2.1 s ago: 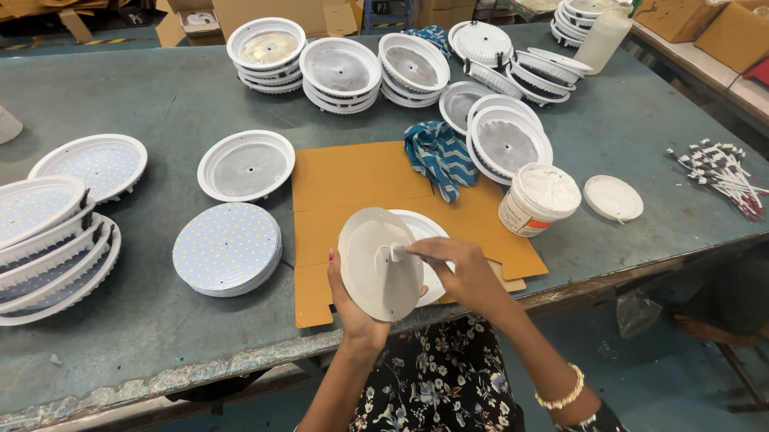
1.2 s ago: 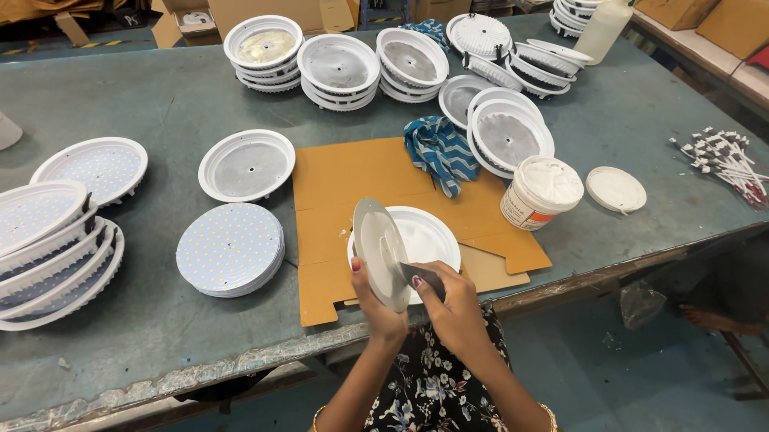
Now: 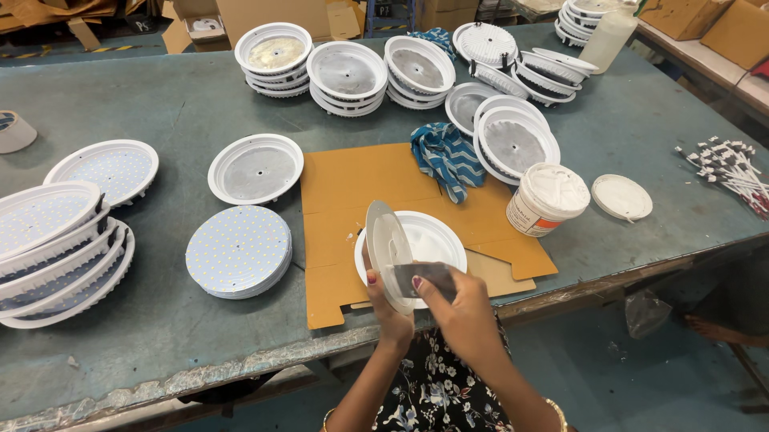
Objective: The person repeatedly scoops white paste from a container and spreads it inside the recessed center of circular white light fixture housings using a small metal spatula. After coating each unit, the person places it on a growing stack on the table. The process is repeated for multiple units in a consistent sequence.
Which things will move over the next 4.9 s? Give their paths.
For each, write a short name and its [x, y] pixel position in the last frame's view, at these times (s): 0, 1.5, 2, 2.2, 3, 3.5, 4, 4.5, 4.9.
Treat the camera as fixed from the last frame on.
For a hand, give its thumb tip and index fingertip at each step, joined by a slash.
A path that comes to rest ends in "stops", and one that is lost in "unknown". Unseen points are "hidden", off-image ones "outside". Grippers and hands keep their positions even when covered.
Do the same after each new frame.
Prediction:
small metal spatula: [421, 278] [429, 226] [401, 287] [424, 319] [442, 268] [433, 277] [422, 274] [438, 264] [448, 231]
round LED board: [389, 258] [407, 270] [400, 268] [402, 268] [399, 274] [387, 265] [379, 250] [392, 241] [394, 240]
left hand: [369, 278]/[380, 247] [365, 262]/[401, 241] [360, 252]/[400, 240] [356, 243]/[399, 232] [353, 257]/[397, 243] [342, 259]/[372, 238] [338, 249]/[365, 224] [357, 249]/[376, 225] [355, 247]/[379, 221]
right hand: [420, 281]/[416, 272] [426, 231]/[421, 219] [415, 295]/[393, 275] [432, 316]/[410, 303] [443, 275]/[428, 258] [436, 280]/[421, 266] [428, 279]/[415, 263] [431, 266]/[430, 263] [439, 232]/[439, 229]

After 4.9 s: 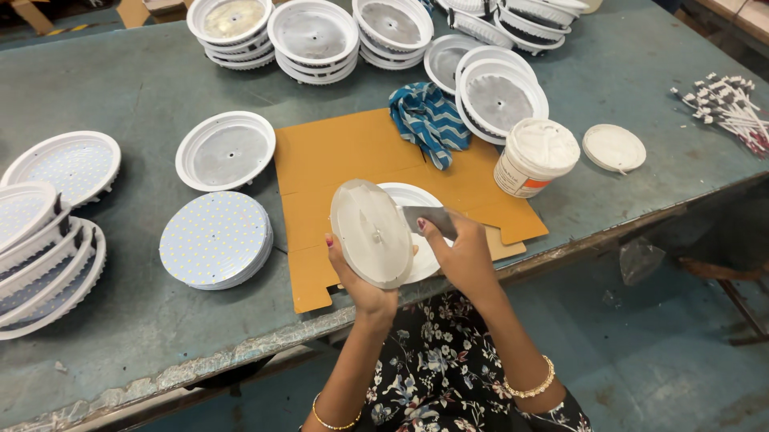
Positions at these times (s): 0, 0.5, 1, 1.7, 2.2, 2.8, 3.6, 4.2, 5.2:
small metal spatula: [428, 221] [437, 242] [485, 203] [477, 207] [476, 199] [473, 206] [471, 209] [464, 215] [467, 229]
round LED board: [371, 234] [348, 226] [398, 231] [397, 233] [391, 229] [170, 195] [28, 144] [47, 168] [47, 168]
round white light housing: [402, 228] [402, 228] [402, 228] [402, 228] [395, 227] [171, 194] [27, 145] [46, 170] [46, 170]
round white light housing: [226, 151] [226, 151] [226, 151] [226, 151] [226, 151] [226, 151] [226, 151] [226, 151] [216, 121]
left hand: [329, 246]/[354, 214] [301, 234]/[333, 203] [425, 273]/[423, 232] [329, 209]/[371, 204] [364, 253]/[349, 239] [145, 256]/[150, 248] [40, 148]/[33, 163] [139, 145]/[73, 163] [168, 111]/[157, 113]
right hand: [417, 223]/[419, 218] [437, 250]/[430, 239] [487, 205]/[483, 202] [477, 208]/[473, 204] [477, 203]/[478, 196] [472, 210]/[471, 203] [470, 210]/[469, 206] [463, 215]/[460, 214] [468, 227]/[466, 223]

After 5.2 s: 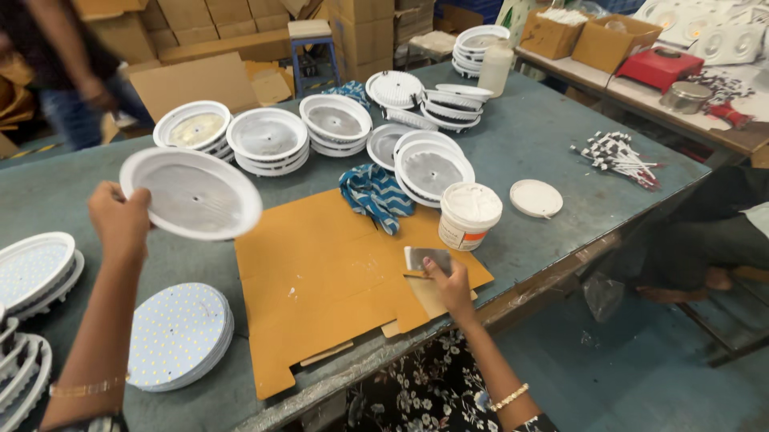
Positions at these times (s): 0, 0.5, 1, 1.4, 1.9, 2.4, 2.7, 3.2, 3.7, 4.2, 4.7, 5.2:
small metal spatula: [428, 260] [465, 203] [471, 189] [465, 187] [466, 180] [320, 244] [316, 265] [335, 236] [295, 245] [318, 305] [332, 260] [325, 302]
round white light housing: [191, 193] [333, 287] [331, 287] [322, 286] [308, 272] [310, 270] [306, 268] stops
left hand: [147, 189]/[136, 192] [291, 277]/[292, 267] [293, 270]/[303, 269] [279, 263]/[299, 260] [261, 257]/[281, 247] [272, 260]/[290, 248] [267, 263]/[281, 228] [268, 252]/[280, 223] [268, 251]/[281, 220] [266, 247]/[283, 220] [268, 250]/[278, 222] [272, 258]/[274, 223]
right hand: [428, 257]/[426, 256] [465, 207]/[463, 203] [467, 196]/[462, 189] [459, 189]/[464, 175] [464, 181]/[469, 169] [325, 256]/[318, 236] [328, 283]/[312, 262] [334, 230]/[345, 243] [292, 251]/[283, 239] [324, 303]/[297, 298] [344, 267]/[332, 256] [321, 303]/[319, 294]

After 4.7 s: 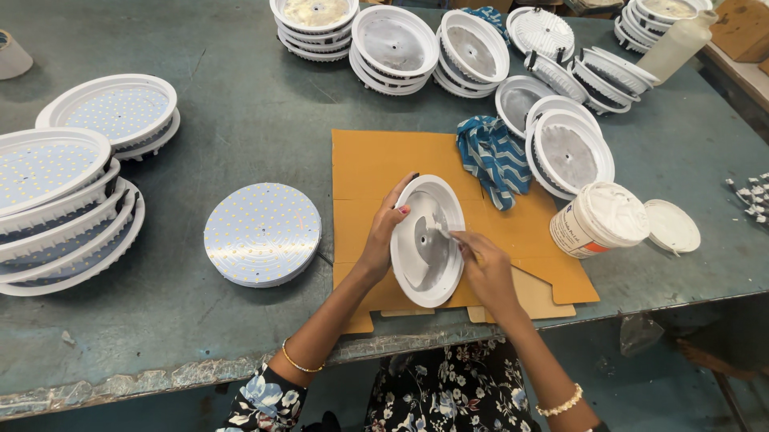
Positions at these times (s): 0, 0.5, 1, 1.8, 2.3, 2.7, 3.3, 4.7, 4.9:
small metal spatula: [452, 239] [439, 287] [452, 226] [443, 245] [457, 208] [412, 275] [431, 247] [444, 296] [475, 248]
left hand: [402, 211]/[413, 177] [408, 224]/[412, 178] [409, 226]/[410, 178] [410, 232]/[412, 183] [405, 222]/[415, 182] [397, 216]/[413, 183] [398, 219]/[411, 183] stops
right hand: [463, 251]/[453, 234] [436, 287]/[432, 274] [461, 234]/[450, 217] [450, 251]/[450, 232] [447, 207]/[451, 213] [426, 286]/[403, 258] [443, 250]/[427, 229] [449, 298]/[435, 276] [471, 251]/[463, 237]

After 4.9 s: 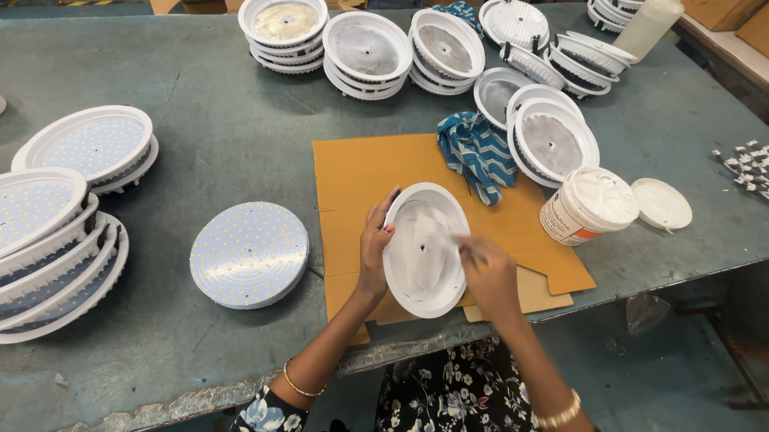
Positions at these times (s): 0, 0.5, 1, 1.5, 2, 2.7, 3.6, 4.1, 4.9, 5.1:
small metal spatula: [469, 248] [465, 284] [422, 289] [464, 226] [469, 234] [423, 292] [642, 180] [620, 198] [632, 187] [634, 192]
round white light housing: [427, 250] [428, 250] [428, 251] [427, 250] [427, 251] [428, 251] [443, 256] stops
left hand: [389, 230]/[397, 191] [392, 232]/[399, 192] [395, 243]/[404, 197] [393, 236]/[400, 193] [388, 229]/[397, 193] [379, 217]/[393, 192] [364, 232]/[347, 201] [320, 265]/[264, 211] [301, 251]/[243, 206] [296, 245]/[241, 205]
right hand: [465, 252]/[456, 238] [463, 286]/[450, 269] [418, 291]/[417, 279] [460, 227]/[456, 209] [464, 236]/[464, 232] [443, 292]/[419, 274] [639, 187]/[639, 167] [615, 208]/[625, 179] [623, 194]/[635, 172] [629, 192]/[639, 178]

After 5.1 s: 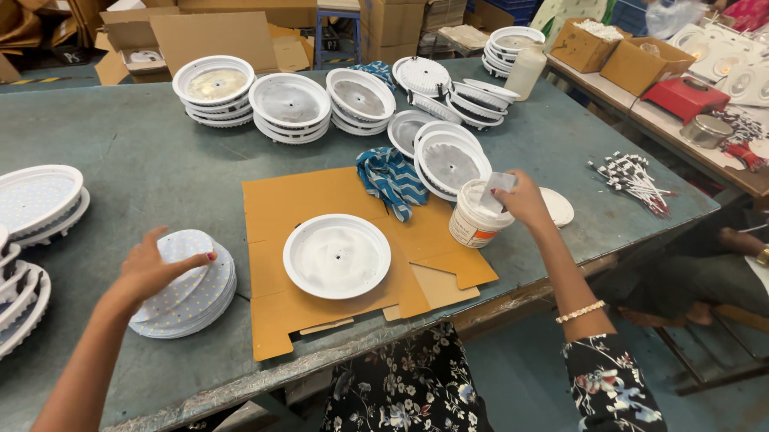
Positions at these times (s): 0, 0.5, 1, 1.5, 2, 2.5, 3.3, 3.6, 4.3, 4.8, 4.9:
small metal spatula: [497, 191] [476, 193] [354, 255] [326, 286] [356, 255] [381, 281] [379, 281] [356, 320] [373, 297] stops
round LED board: [172, 274] [170, 244] [335, 287] [333, 294] [339, 299] [341, 301] [356, 304] [350, 302] [339, 295] [343, 286] [341, 286]
left hand: [209, 261]/[160, 233] [144, 235]/[158, 211] [282, 285]/[323, 260] [280, 290]/[323, 269] [299, 287]/[343, 272] [301, 294]/[343, 278] [337, 297]/[353, 266] [318, 289]/[357, 280] [298, 281]/[333, 265] [304, 282]/[336, 262] [307, 283]/[336, 263]
right hand: [492, 191]/[500, 180] [478, 192]/[482, 183] [358, 274]/[352, 245] [345, 319]/[324, 290] [361, 262]/[349, 243] [374, 283]/[368, 271] [369, 286]/[370, 275] [354, 323]/[341, 299] [374, 298]/[364, 282] [377, 303]/[369, 288] [374, 305]/[366, 291]

